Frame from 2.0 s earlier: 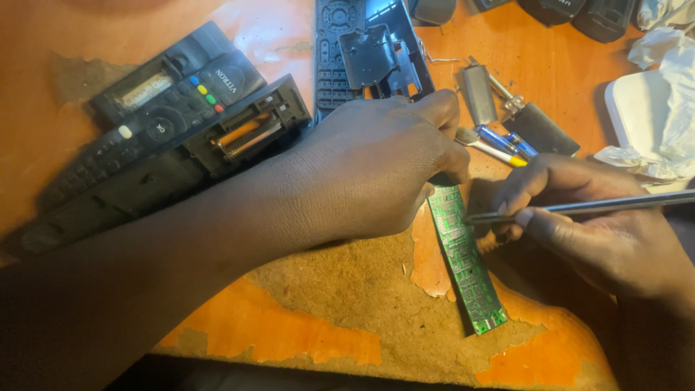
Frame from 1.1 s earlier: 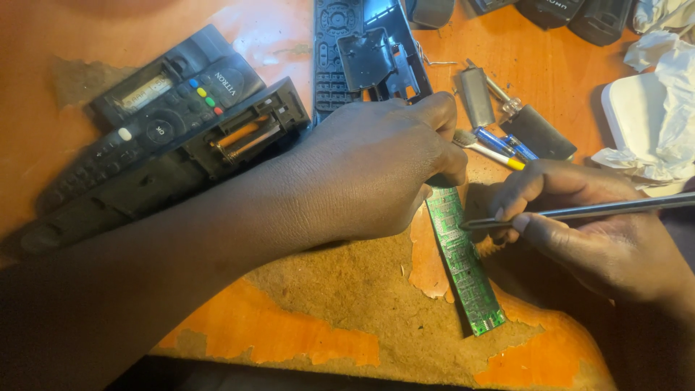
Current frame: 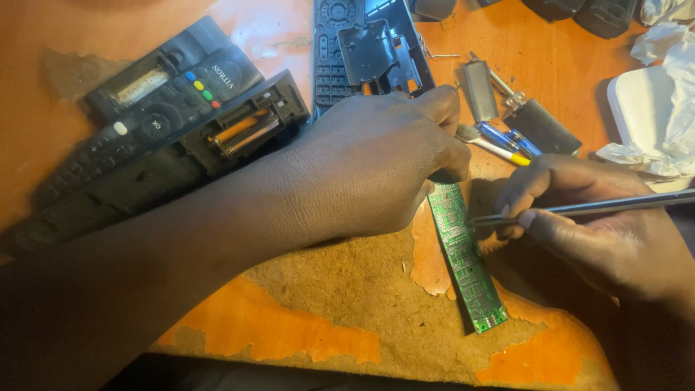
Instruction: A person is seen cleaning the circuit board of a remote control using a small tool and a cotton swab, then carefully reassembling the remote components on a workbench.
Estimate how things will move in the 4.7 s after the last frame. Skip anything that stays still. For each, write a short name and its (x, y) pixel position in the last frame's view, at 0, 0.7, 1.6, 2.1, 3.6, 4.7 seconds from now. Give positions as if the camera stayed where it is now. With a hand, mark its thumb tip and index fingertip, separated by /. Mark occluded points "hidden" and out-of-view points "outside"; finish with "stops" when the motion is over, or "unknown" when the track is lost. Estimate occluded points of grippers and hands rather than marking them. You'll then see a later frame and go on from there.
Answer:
long thin metal tool: (601, 206) (591, 200) (597, 205) (592, 206) (582, 210) (576, 211)
left hand: (424, 180)/(453, 185) (418, 177)/(451, 189) (435, 198)/(454, 180) (424, 185)/(448, 183) (427, 186)/(439, 183) (418, 178)/(433, 184)
right hand: (520, 212)/(509, 223) (524, 198)/(505, 200) (525, 186)/(500, 216) (530, 182)/(494, 212) (525, 189)/(489, 211) (528, 192)/(490, 211)

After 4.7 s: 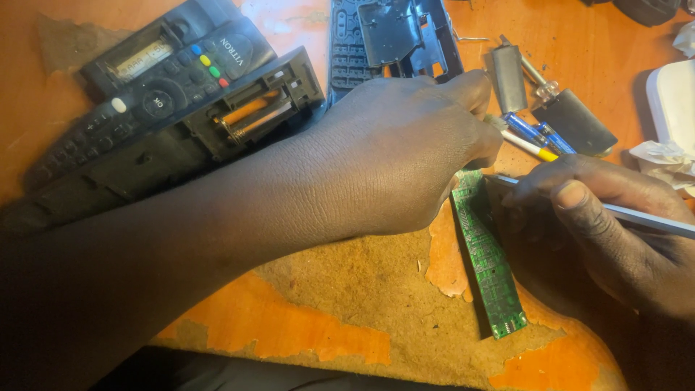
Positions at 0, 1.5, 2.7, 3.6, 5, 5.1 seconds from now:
long thin metal tool: (619, 213) (618, 214) (616, 214) (633, 198) (654, 203) (652, 203)
left hand: (441, 171)/(457, 177) (443, 170)/(459, 176) (438, 167)/(460, 175) (443, 172)/(466, 174) (456, 194)/(486, 167) (455, 194)/(484, 165)
right hand: (566, 190)/(517, 208) (567, 188)/(514, 218) (570, 190)/(512, 215) (561, 200)/(548, 203) (547, 202)/(541, 210) (544, 201)/(542, 206)

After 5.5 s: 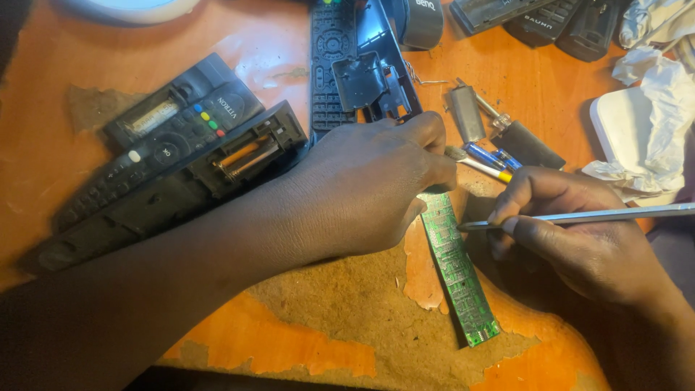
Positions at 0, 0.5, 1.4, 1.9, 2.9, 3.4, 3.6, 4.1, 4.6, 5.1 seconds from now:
green circuit board: (451, 256) (451, 257) (451, 256) (451, 256) (470, 213) stops
left hand: (424, 216)/(450, 189) (425, 216)/(446, 193) (425, 216)/(447, 193) (427, 218)/(447, 191) (423, 214)/(435, 169) (423, 216)/(441, 170) (422, 216)/(438, 172) (423, 217)/(440, 167) stops
right hand: (503, 221)/(502, 227) (503, 225)/(502, 232) (501, 231)/(501, 235) (502, 228)/(500, 235) (523, 216)/(517, 214) (513, 211)/(508, 211) (512, 210)/(509, 210) (508, 213)/(504, 220) (507, 216)/(506, 218) (510, 210)/(509, 214)

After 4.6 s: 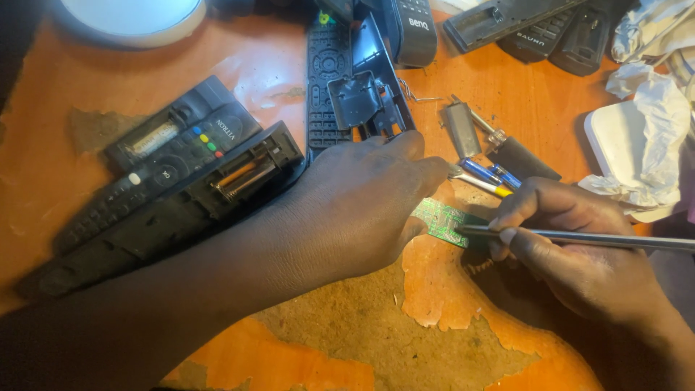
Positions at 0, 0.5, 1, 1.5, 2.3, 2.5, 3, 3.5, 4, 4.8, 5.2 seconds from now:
long thin metal tool: (589, 238) (590, 236) (588, 235) (585, 239) (586, 238) (588, 239) (587, 238) (582, 247) stops
right hand: (504, 232)/(502, 234) (506, 226)/(505, 230) (506, 227)/(502, 232) (503, 233)/(500, 235) (503, 229)/(497, 234) (502, 229)/(499, 234) (499, 226)/(497, 236) (496, 238)/(493, 241) stops

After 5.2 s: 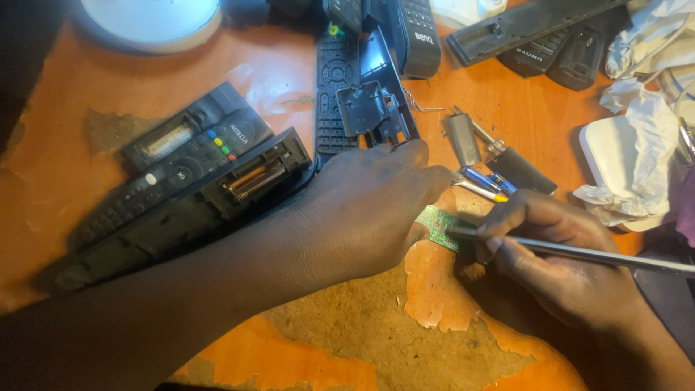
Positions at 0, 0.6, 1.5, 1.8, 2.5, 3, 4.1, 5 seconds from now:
right hand: (493, 242)/(490, 247) (491, 245)/(488, 243) (490, 243)/(486, 241) (489, 246)/(486, 244) (486, 255)/(482, 253) (489, 252)/(485, 252) (487, 254)/(482, 252) (489, 231)/(486, 232)

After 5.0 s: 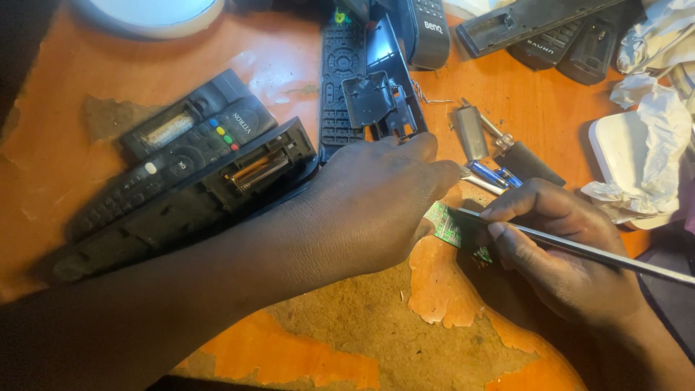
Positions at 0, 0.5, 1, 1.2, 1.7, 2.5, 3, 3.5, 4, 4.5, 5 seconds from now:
green circuit board: (463, 231) (462, 229) (461, 230) (461, 229) (461, 230) (472, 231) (472, 236) (477, 233) (476, 238) (450, 259) (446, 249)
long thin metal tool: (580, 249) (580, 249) (579, 250) (580, 250) (579, 253) (607, 239) outside outside outside (597, 354) (567, 343)
left hand: (429, 234)/(442, 189) (429, 233)/(443, 189) (428, 234)/(441, 191) (428, 234)/(440, 193) (428, 232)/(440, 192) (427, 232)/(443, 190) (416, 232)/(424, 202) (418, 230)/(433, 201) (394, 218)/(424, 221) (415, 239)/(453, 206) (409, 240)/(444, 214)
right hand: (496, 228)/(493, 229) (496, 227)/(490, 228) (495, 228)/(491, 231) (494, 229)/(493, 232) (494, 232)/(490, 232) (530, 211)/(529, 212) outside/(684, 176) (663, 214)/(628, 194) (640, 251)/(647, 233) (537, 303)/(526, 291) (527, 321)/(531, 299)

